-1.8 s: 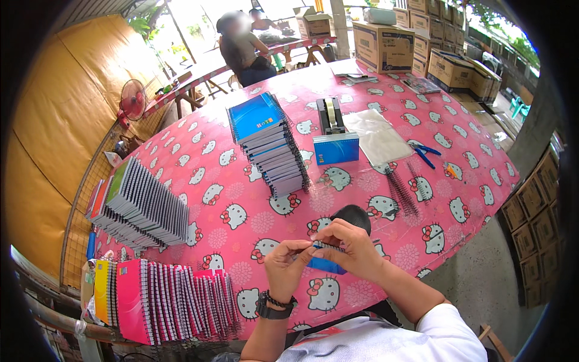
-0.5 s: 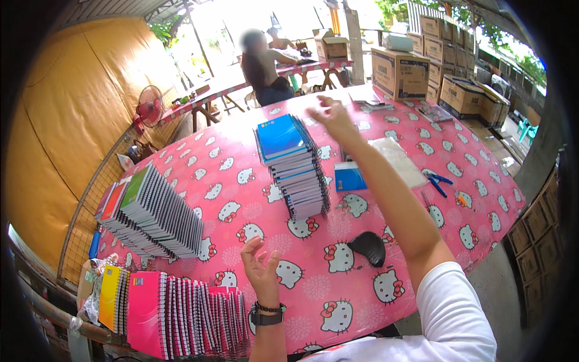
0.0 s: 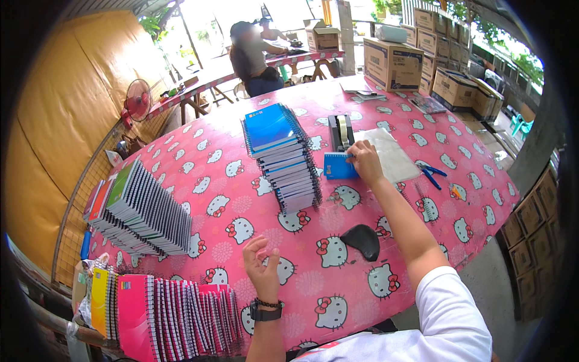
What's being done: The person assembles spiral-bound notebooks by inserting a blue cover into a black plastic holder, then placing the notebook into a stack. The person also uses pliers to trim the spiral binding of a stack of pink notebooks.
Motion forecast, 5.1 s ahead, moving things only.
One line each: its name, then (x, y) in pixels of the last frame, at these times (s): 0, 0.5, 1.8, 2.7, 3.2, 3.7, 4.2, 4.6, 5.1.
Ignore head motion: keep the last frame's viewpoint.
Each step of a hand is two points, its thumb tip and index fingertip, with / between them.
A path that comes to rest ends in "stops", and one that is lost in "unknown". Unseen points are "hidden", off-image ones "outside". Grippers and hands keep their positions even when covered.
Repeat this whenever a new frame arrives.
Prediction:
blue notebook: (342, 166) (337, 278) (330, 278) (315, 286) (315, 286) (317, 285) (315, 284) (317, 287) (322, 288)
black curved rubber pad: (362, 242) (362, 242) (362, 242) (356, 245) (354, 250) (350, 267) (340, 267) (331, 274) (327, 261)
black spiral coil: hidden hidden (367, 266) (369, 286) (363, 286) (358, 289) (352, 292) (335, 291) (332, 289)
left hand: (276, 251)/(265, 242) (342, 278)/(339, 257) (323, 279)/(328, 270) (348, 287)/(342, 282) (332, 290)/(323, 283) (332, 293)/(323, 273) (318, 291)/(293, 269) (319, 292)/(300, 278) (321, 289)/(304, 280)
right hand: (349, 159)/(350, 153) (336, 277)/(335, 264) (360, 274)/(353, 265) (358, 268)/(347, 242) (358, 273)/(349, 246) (353, 290)/(341, 275) (347, 286)/(335, 271) (340, 290)/(328, 277) (332, 281)/(325, 259)

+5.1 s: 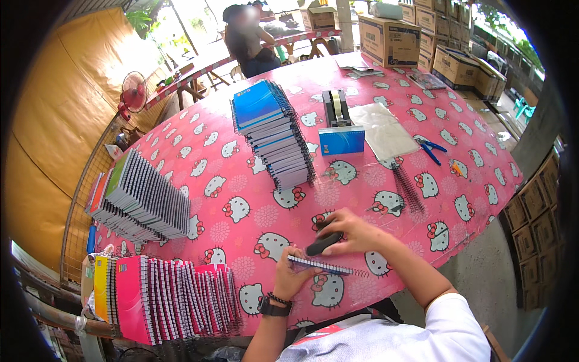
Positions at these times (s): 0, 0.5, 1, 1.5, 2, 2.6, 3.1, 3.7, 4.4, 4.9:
blue notebook: (318, 266) (332, 252) (329, 249) (330, 257) (304, 224) (263, 103) stops
blue notebook: (342, 141) (342, 141) (342, 141) (342, 141) (342, 141) (340, 143) (344, 145) (317, 264) (313, 258) (313, 259)
black curved rubber pad: (324, 238) (345, 230) stops
black spiral coil: (329, 267) (328, 235) (327, 236) (316, 223) (304, 210) (240, 107) (281, 99) hidden hidden hidden
black spiral coil: hidden hidden hidden hidden hidden hidden hidden hidden (362, 239) (350, 255)
left hand: (319, 268)/(301, 258) (319, 238)/(314, 230) (315, 239)/(312, 230) (318, 241)/(312, 231) (275, 220)/(257, 202) (247, 106)/(223, 105) (267, 165)/(253, 156) (321, 262)/(325, 253) stops
right hand: (328, 259)/(322, 236) (328, 242)/(323, 224) (326, 243)/(323, 223) (321, 239)/(324, 232) (331, 221)/(327, 205) (358, 142)/(358, 128) (360, 136)/(360, 128) (381, 198)/(380, 192) (357, 243)/(349, 233) (353, 258)/(346, 253)

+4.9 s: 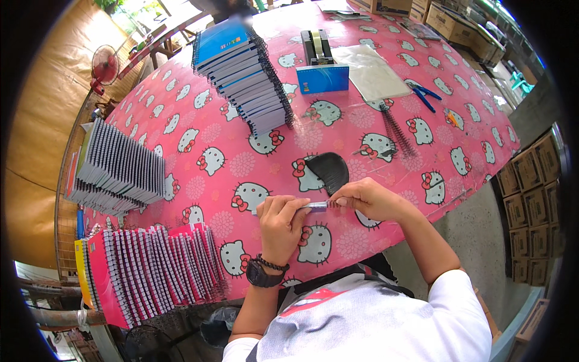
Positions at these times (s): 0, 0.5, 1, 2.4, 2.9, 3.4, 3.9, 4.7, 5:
blue notebook: (297, 208) (292, 214) (293, 214) (289, 216) (299, 216) (305, 212) (317, 198) (314, 205) (314, 206)
black curved rubber pad: (328, 170) (328, 170) (323, 179) (315, 214) (304, 198) (311, 173) (333, 166) stops
black spiral coil: (337, 204) (340, 209) (350, 223) hidden (317, 217) (311, 207) (316, 180) (317, 186) (317, 189)
left hand: (307, 209)/(305, 202) (328, 221)/(324, 207) (326, 219)/(320, 209) (294, 220)/(264, 196) (296, 218)/(276, 208) (300, 211)/(281, 200) (300, 183)/(292, 174) (306, 197)/(299, 185) (308, 199)/(301, 189)
right hand: (340, 207)/(333, 201) (335, 192)/(323, 174) (331, 204)/(317, 170) (323, 209)/(316, 197) (308, 211)/(305, 196) (314, 185)/(317, 163) (314, 183)/(308, 162) (310, 200)/(309, 176) (307, 198)/(312, 186)

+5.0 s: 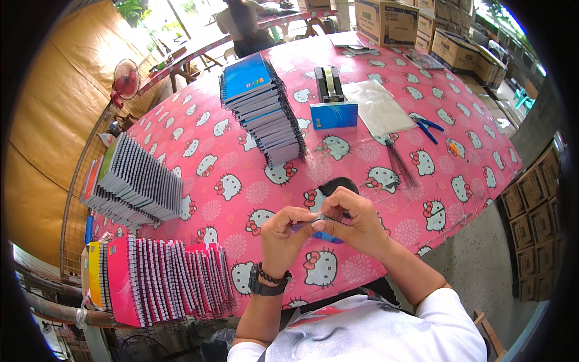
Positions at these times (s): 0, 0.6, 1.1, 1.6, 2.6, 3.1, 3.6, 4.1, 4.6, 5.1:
blue notebook: (322, 231) (282, 171) (240, 73) stops
blue notebook: (335, 116) (335, 116) (335, 116) (332, 114) (309, 224) stops
black spiral coil: (326, 217) (290, 146) (265, 69) (265, 69) hidden hidden hidden hidden hidden hidden
black spiral coil: hidden hidden hidden hidden hidden (387, 153) (391, 156) (343, 209) (350, 212) (346, 215)
left hand: (317, 225)/(311, 216) (230, 196)/(210, 185) (244, 212)/(224, 200) (262, 220)/(248, 211) (309, 226)/(304, 207) (314, 227)/(323, 215) (319, 226)/(321, 218) stops
right hand: (317, 224)/(321, 213) (312, 165)/(308, 138) (266, 56)/(284, 49) (349, 110)/(351, 104) (315, 208)/(314, 201) (388, 164)/(393, 155) (398, 156)/(397, 143) (347, 212)/(337, 203) (346, 220)/(340, 210) (342, 222)/(336, 213)

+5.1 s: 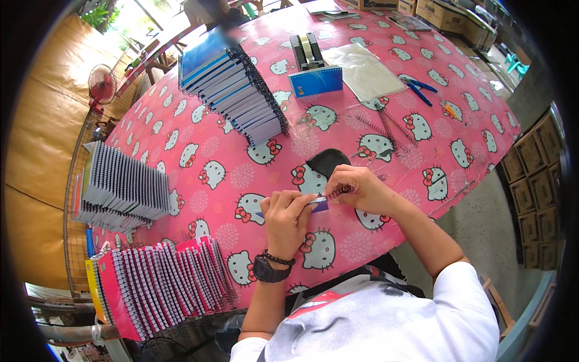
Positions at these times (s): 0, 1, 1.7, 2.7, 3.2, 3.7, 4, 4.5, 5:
blue notebook: (297, 206) (293, 223) (296, 221) (298, 211) (307, 206) (315, 200) (316, 201) (318, 202) (308, 207)
black curved rubber pad: (328, 164) (330, 174) (328, 185) (317, 191) (322, 190) (327, 174) (318, 183) (303, 186) (321, 167)
black spiral coil: (339, 191) (356, 213) (353, 214) (337, 206) (343, 205) (335, 199) (332, 199) (330, 199) (308, 197)
left hand: (314, 205)/(313, 197) (327, 217)/(322, 209) (319, 219)/(306, 212) (294, 213)/(277, 202) (307, 208)/(289, 196) (315, 203)/(297, 193) (316, 205)/(299, 193) (315, 201)/(298, 190) (309, 200)/(298, 196)
right hand: (336, 199)/(328, 191) (336, 191)/(320, 166) (335, 199)/(323, 187) (325, 196)/(313, 190) (336, 196)/(320, 190) (328, 190)/(325, 177) (325, 185)/(318, 180) (309, 189)/(306, 175) (301, 208)/(301, 188)

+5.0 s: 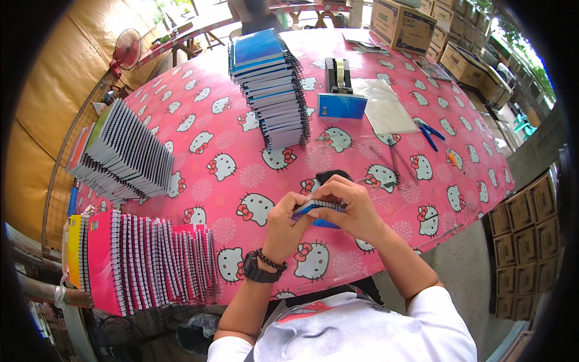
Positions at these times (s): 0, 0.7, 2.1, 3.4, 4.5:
blue notebook: (319, 214) (309, 209) (253, 48) stops
blue notebook: (342, 106) (342, 106) (315, 215) (300, 225) (294, 229)
black spiral coil: (324, 205) (315, 201) (275, 46) hidden hidden
black spiral coil: (381, 157) (381, 157) (381, 157) hidden (345, 219)
left hand: (317, 210)/(307, 205) (312, 205)/(304, 194) (301, 221)/(288, 192) (314, 225)/(317, 214) (315, 227)/(311, 223)
right hand: (311, 215)/(314, 197) (314, 206)/(311, 186) (339, 209)/(340, 201) (347, 203)/(342, 191) (341, 226)/(336, 218)

